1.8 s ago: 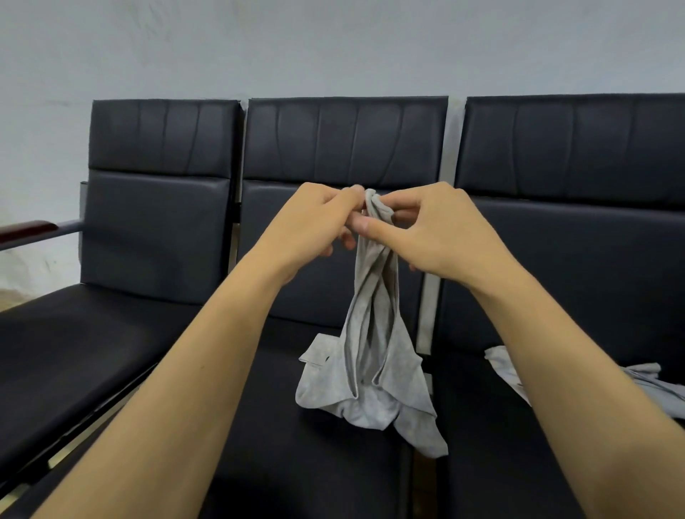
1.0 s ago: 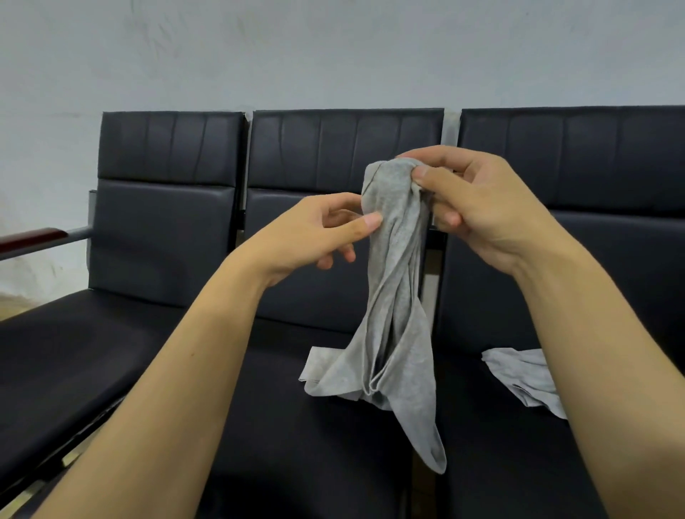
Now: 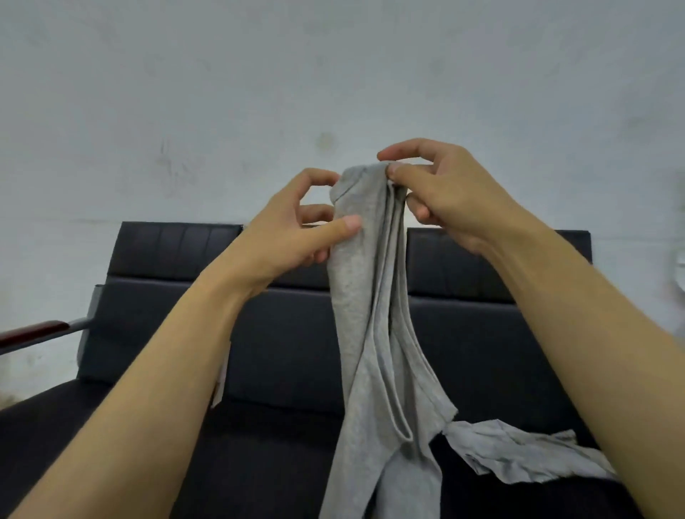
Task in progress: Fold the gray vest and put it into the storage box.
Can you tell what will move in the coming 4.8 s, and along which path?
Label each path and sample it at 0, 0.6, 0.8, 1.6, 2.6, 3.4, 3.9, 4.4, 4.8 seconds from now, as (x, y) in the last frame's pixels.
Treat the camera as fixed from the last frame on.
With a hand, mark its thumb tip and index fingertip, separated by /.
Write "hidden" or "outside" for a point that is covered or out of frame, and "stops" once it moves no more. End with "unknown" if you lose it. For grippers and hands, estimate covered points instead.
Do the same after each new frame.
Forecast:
gray vest: (380, 348) (389, 269) (381, 269) (362, 297) (359, 370) (345, 383) (358, 397) (350, 403) (340, 406)
left hand: (360, 221)/(349, 192) (366, 86)/(343, 95) (364, 69)/(343, 78) (369, 159)/(367, 168) (270, 233)/(268, 238) (351, 316)/(348, 326) (348, 339)/(353, 352) (336, 335)/(336, 350) (342, 340)/(342, 348)
right hand: (392, 171)/(380, 163) (427, 82)/(409, 83) (438, 87)/(423, 72) (372, 158)/(365, 135) (388, 357)/(392, 356) (345, 336)/(343, 328) (351, 343)/(347, 336) (344, 336)/(343, 333) (344, 336)/(339, 320)

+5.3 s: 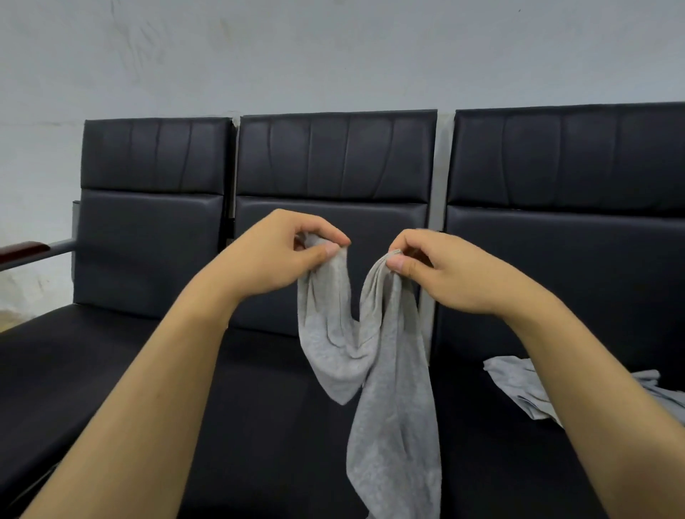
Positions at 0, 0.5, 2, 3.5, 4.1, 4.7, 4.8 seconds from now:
gray vest: (387, 375) (411, 366) (337, 324) (293, 246) (288, 507) (276, 474) (281, 477)
left hand: (334, 246)/(349, 242) (329, 292)/(329, 300) (277, 186)/(280, 185) (236, 146)/(234, 159) outside outside/(254, 510) outside
right hand: (388, 261)/(390, 270) (425, 207)/(397, 195) (417, 215)/(406, 190) (354, 155)/(354, 157) (359, 515)/(355, 511) outside/(309, 500) outside/(316, 513)

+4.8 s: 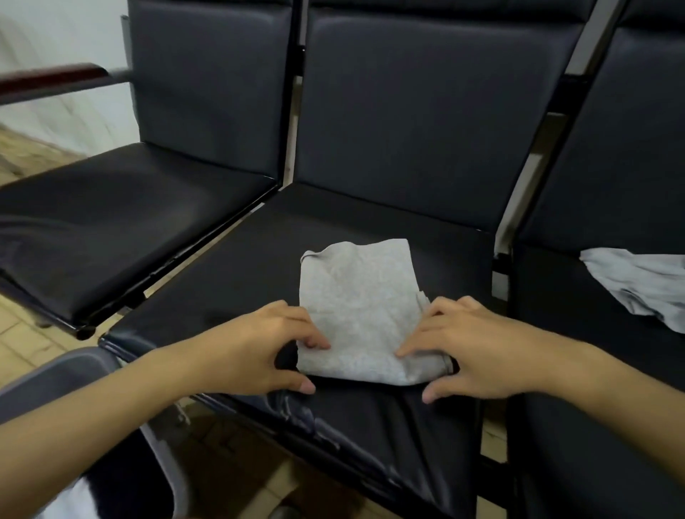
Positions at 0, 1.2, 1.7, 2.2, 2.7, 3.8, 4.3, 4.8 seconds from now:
gray vest: (362, 314) (358, 293) (311, 315) outside outside hidden hidden hidden
gray vest: (642, 284) (642, 284) (642, 284) (642, 284) (642, 284) (642, 284) (642, 284) (664, 266)
left hand: (316, 386)/(332, 346) (323, 281)/(305, 276) (264, 302)/(264, 282) outside outside (418, 294)/(446, 279) (585, 295)/(603, 290) (574, 257)/(574, 223)
right hand: (417, 396)/(392, 349) (392, 268)/(402, 251) (356, 299)/(357, 289) (70, 446)/(40, 401) outside (497, 334)/(474, 326) outside/(681, 341) (667, 236)/(646, 233)

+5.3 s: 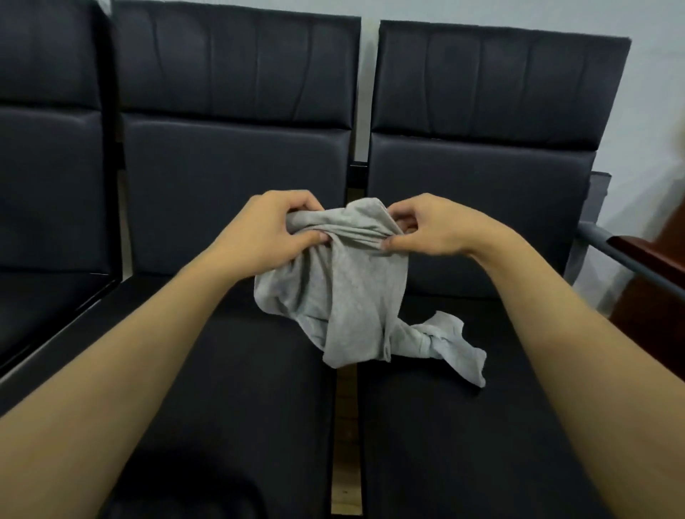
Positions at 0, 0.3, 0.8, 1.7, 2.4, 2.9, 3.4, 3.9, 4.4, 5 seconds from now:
gray vest: (353, 289) (329, 292) (333, 292) (276, 438) (295, 424) (296, 390) (280, 396) (282, 380) (288, 380) (290, 370)
left hand: (328, 235)/(327, 226) (318, 231)/(284, 230) (296, 217)/(285, 223) (258, 313)/(242, 339) (377, 327)/(376, 311) (317, 213)/(322, 219) (264, 201)/(274, 199) (264, 203)/(280, 194) (273, 203)/(283, 168) (238, 185)/(219, 186)
right hand: (381, 247)/(374, 229) (367, 187)/(357, 205) (349, 210)/(356, 223) (344, 296)/(343, 304) (384, 307)/(395, 311) (351, 306)/(351, 295) (332, 293)/(328, 298) (359, 209)/(346, 192) (382, 190)/(361, 164) (377, 177)/(374, 179)

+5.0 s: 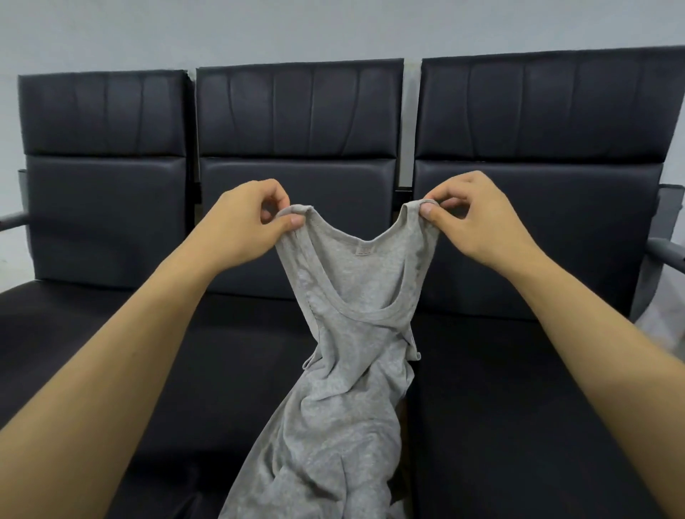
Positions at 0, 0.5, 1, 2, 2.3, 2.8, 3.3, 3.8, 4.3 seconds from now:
gray vest: (348, 380) (379, 180) outside (339, 175) (356, 144) hidden hidden hidden (357, 150)
left hand: (301, 217)/(285, 219) outside outside outside outside unknown
right hand: (422, 205)/(420, 207) outside outside outside outside unknown

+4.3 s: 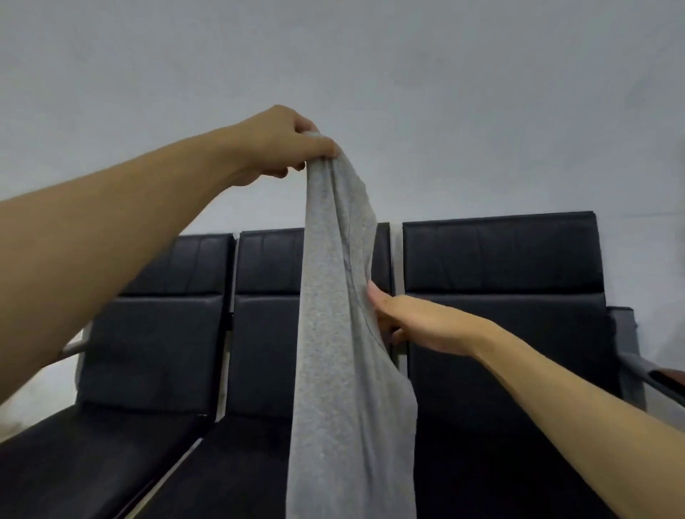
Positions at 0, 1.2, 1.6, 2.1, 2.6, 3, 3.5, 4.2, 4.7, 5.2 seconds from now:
gray vest: (345, 358) (368, 439) (381, 468) (367, 427) (367, 418) (338, 444) (325, 428) (291, 424) outside outside
left hand: (338, 150)/(325, 162) (294, 290)/(275, 298) (325, 409)/(312, 438) (357, 406)/(358, 412) (312, 362)/(313, 365) (289, 318)/(278, 320) (277, 327)/(278, 333) (248, 406)/(249, 403) outside (240, 485)/(237, 489)
right hand: (362, 292)/(345, 321) (367, 348)/(370, 353) (369, 324)/(350, 323) (362, 303)/(349, 292) (386, 310)/(378, 303) (367, 327)/(358, 313) (362, 325)/(361, 318) (340, 396)/(340, 382) outside (323, 461)/(323, 463)

